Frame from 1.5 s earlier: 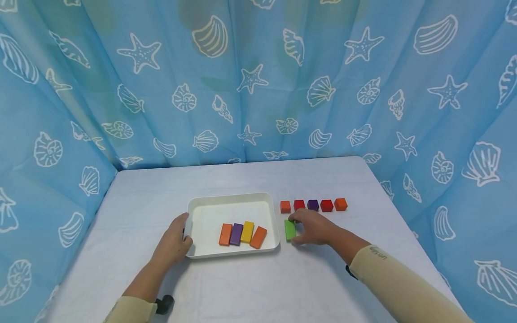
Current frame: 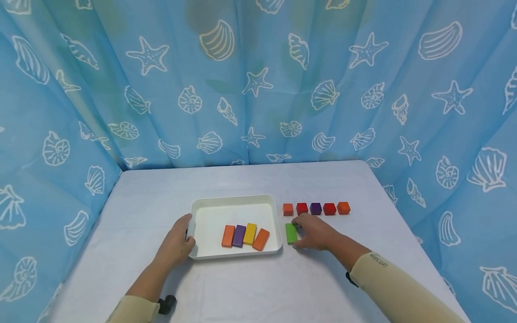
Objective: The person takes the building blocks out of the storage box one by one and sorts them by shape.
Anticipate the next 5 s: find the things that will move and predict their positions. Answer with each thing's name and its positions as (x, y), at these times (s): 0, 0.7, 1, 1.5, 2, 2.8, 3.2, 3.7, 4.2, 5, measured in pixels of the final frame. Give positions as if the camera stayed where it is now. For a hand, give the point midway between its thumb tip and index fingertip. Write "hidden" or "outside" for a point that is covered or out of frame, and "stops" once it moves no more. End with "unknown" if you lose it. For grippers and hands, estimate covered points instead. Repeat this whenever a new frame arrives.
orange rectangular block: (228, 236) (228, 236) (228, 236) (228, 236) (227, 236) (241, 224) (274, 213) (306, 225) (308, 233) (308, 233)
right hand: (294, 233) (268, 216) (248, 224) (235, 234) (236, 238) (246, 224) (276, 215) (306, 227) (308, 233) (307, 231)

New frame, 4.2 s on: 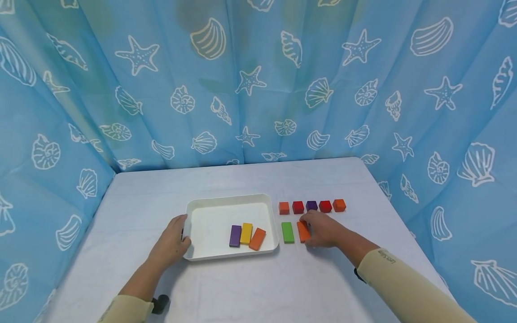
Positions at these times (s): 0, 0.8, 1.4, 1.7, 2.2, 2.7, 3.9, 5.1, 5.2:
purple rectangular block: (235, 236) (235, 236) (235, 236) (235, 236) (233, 236) (233, 234) (282, 211) (317, 228) (317, 229)
right hand: (304, 231) (303, 230) (280, 218) (258, 223) (243, 235) (241, 234) (285, 213) (318, 228) (318, 229)

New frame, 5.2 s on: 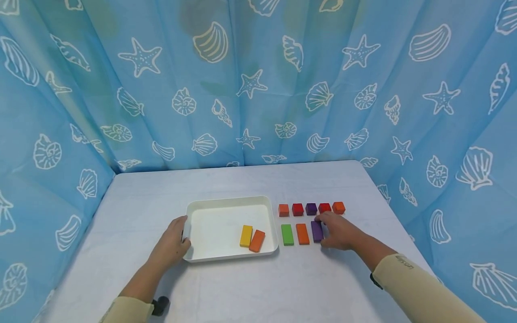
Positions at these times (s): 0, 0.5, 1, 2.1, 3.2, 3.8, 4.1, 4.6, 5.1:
yellow rectangular block: (246, 236) (246, 236) (246, 236) (246, 236) (241, 235) (240, 234) (244, 232) (266, 219) (300, 220)
right hand: (317, 230) (317, 232) (317, 230) (270, 218) (248, 236) (248, 234) (250, 232) (270, 219) (302, 221)

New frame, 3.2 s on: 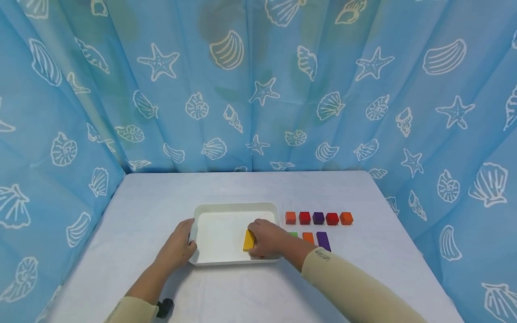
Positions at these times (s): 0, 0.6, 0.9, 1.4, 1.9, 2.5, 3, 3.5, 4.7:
yellow rectangular block: (249, 240) (248, 239) (251, 237) (274, 226) (308, 227) (338, 240) stops
right hand: (254, 241) (254, 240) (257, 237) (277, 226) (309, 229) (337, 240) (340, 242) (341, 242) (275, 232)

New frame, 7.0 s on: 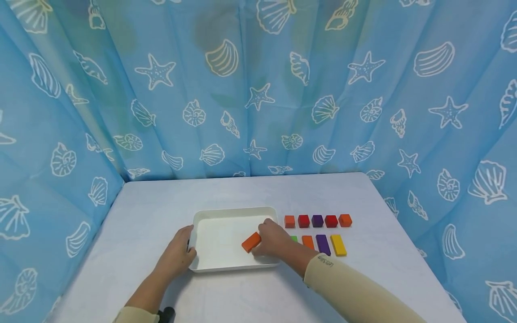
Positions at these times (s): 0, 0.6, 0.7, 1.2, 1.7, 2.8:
orange rectangular block: (251, 241) (252, 239) (253, 238) (265, 233) (295, 232) hidden
right hand: (260, 241) (259, 241) (259, 239) (268, 233) (296, 231) unknown

